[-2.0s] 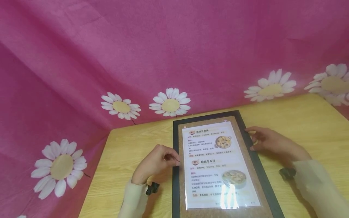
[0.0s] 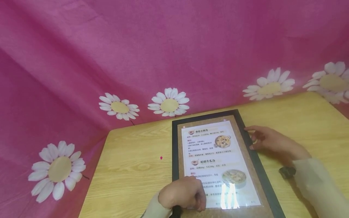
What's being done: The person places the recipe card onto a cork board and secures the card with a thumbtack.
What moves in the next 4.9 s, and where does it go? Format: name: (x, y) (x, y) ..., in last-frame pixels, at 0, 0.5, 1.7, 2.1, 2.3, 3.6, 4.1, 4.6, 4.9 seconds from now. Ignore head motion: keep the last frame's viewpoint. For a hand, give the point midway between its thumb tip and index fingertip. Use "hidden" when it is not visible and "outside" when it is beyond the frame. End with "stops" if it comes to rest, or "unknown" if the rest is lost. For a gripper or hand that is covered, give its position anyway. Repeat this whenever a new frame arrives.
left hand: (200, 203) (200, 204) (197, 206) (197, 205) (197, 203) (191, 177) (173, 157) (166, 153) (165, 155)

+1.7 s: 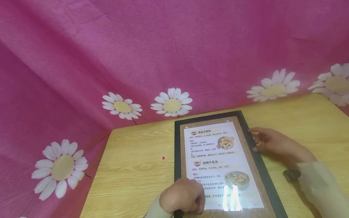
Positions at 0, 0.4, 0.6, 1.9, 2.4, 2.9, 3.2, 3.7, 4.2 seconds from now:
left hand: (199, 207) (199, 206) (200, 204) (193, 178) (175, 158) (168, 153) (167, 156) stops

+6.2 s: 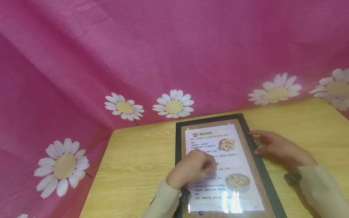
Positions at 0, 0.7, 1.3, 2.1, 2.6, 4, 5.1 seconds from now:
left hand: (214, 167) (241, 185) (243, 203) (243, 208) (242, 211) (241, 208) unknown

